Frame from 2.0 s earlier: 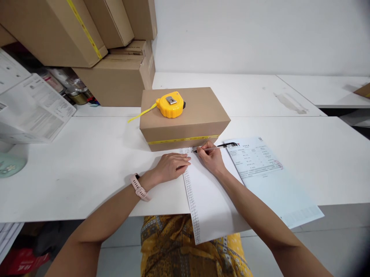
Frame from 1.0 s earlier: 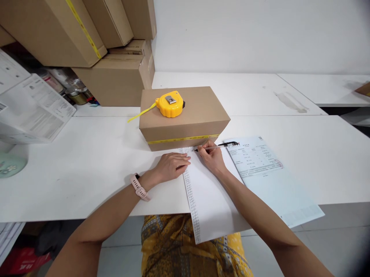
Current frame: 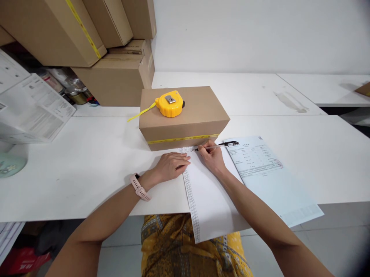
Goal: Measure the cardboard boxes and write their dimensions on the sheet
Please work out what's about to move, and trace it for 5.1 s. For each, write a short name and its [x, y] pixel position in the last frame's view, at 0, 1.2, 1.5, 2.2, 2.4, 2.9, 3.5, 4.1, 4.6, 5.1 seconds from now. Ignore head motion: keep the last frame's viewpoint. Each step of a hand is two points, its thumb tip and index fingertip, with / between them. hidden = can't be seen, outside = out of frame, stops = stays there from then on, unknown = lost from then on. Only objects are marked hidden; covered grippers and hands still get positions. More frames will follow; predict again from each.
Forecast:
black pen: [216, 145] [217, 146] [217, 145] [217, 146] [217, 146] [217, 145] [217, 145] [218, 145] [218, 145] [224, 145]
right hand: [199, 146]/[204, 151] [199, 146]/[204, 151] [200, 146]/[205, 151] [200, 146]/[204, 151] [200, 146]/[204, 151] [200, 146]/[205, 151] [201, 146]/[205, 151] [201, 146]/[206, 150] [201, 146]/[205, 151] [206, 144]/[211, 149]

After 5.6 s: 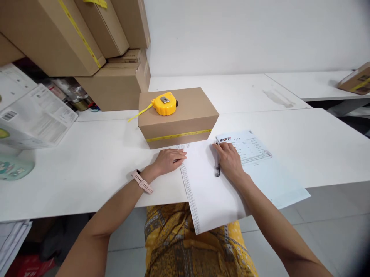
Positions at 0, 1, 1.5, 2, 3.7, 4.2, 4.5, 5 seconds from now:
yellow tape measure: [165, 104] [173, 97] [169, 94] [114, 107] [118, 105] [187, 147] [186, 139] [191, 141]
black pen: [217, 158] [229, 166] stops
left hand: [183, 158]/[186, 159] [177, 79]/[178, 91] [175, 72]/[176, 86] [113, 95]/[119, 101] [121, 99]/[132, 106] [187, 132]/[194, 139] [187, 122]/[195, 129] [194, 126]/[200, 132]
right hand: [224, 152]/[214, 145] [238, 115]/[225, 117] [197, 74]/[200, 97] [209, 92]/[209, 102] [212, 64]/[209, 79] unknown

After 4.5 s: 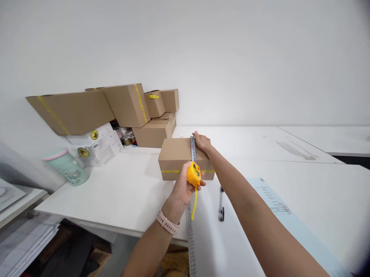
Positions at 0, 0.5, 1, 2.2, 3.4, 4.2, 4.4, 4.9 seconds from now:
yellow tape measure: [194, 175] [198, 177] [198, 180] [148, 163] [189, 209] [189, 210] [157, 197] [155, 188]
left hand: [191, 161]/[197, 166] [194, 163]/[200, 169] [197, 168]/[201, 172] [145, 156]/[150, 156] [189, 200]/[193, 196] [187, 206]/[191, 196] [161, 202]/[164, 186] [155, 183]/[157, 181]
right hand: [196, 131]/[193, 138] [192, 139]/[191, 141] [192, 139]/[190, 137] [211, 142]/[214, 137] [204, 141]/[196, 133] [206, 142]/[198, 133] [204, 142]/[204, 135] [206, 159]/[205, 149]

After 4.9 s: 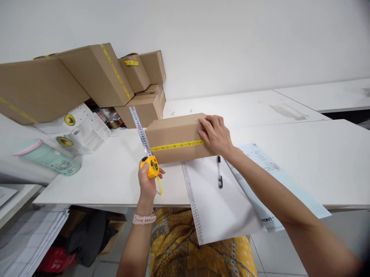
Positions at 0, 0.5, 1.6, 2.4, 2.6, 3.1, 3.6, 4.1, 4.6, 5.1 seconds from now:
yellow tape measure: [150, 167] [163, 195] [164, 131] [170, 129] stops
black pen: [220, 172] [220, 172] [219, 168] [253, 186] [223, 168] [205, 153] [206, 152] [207, 155] stops
left hand: [148, 163]/[151, 160] [165, 199]/[169, 179] [174, 141]/[163, 122] [195, 182]/[198, 175] [196, 184]/[202, 174] [189, 177]/[193, 174] [190, 181]/[192, 174] [187, 172]/[189, 176] stops
right hand: [200, 131]/[198, 120] [213, 120]/[205, 113] [214, 166]/[218, 163] [240, 177]/[243, 178] [223, 157]/[212, 163] [192, 153]/[195, 157] [193, 156]/[197, 160] stops

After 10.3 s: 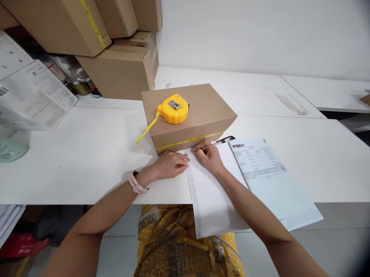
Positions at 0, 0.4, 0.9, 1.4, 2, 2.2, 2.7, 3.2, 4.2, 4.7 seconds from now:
yellow tape measure: [174, 109] [174, 109] [174, 109] [174, 109] [174, 109] [174, 109] [174, 109] [176, 108] [151, 113] [129, 108]
black pen: [214, 143] [215, 143] [215, 143] [215, 143] [216, 142] [220, 142] [228, 161] [221, 159] stops
left hand: [187, 165]/[188, 170] [186, 165]/[187, 170] [186, 165]/[187, 170] [187, 165]/[188, 170] [186, 165]/[188, 170] [186, 165]/[187, 170] [187, 163]/[188, 165] [189, 120]/[175, 92] [162, 109]/[164, 108] [130, 95]/[134, 97]
right hand: [195, 149]/[201, 151] [196, 148]/[201, 151] [196, 148]/[202, 151] [197, 148]/[202, 151] [198, 149]/[202, 151] [202, 146]/[205, 150] [237, 154]/[228, 143] [235, 154]/[227, 146] [247, 81]/[242, 96] [217, 91]/[222, 98]

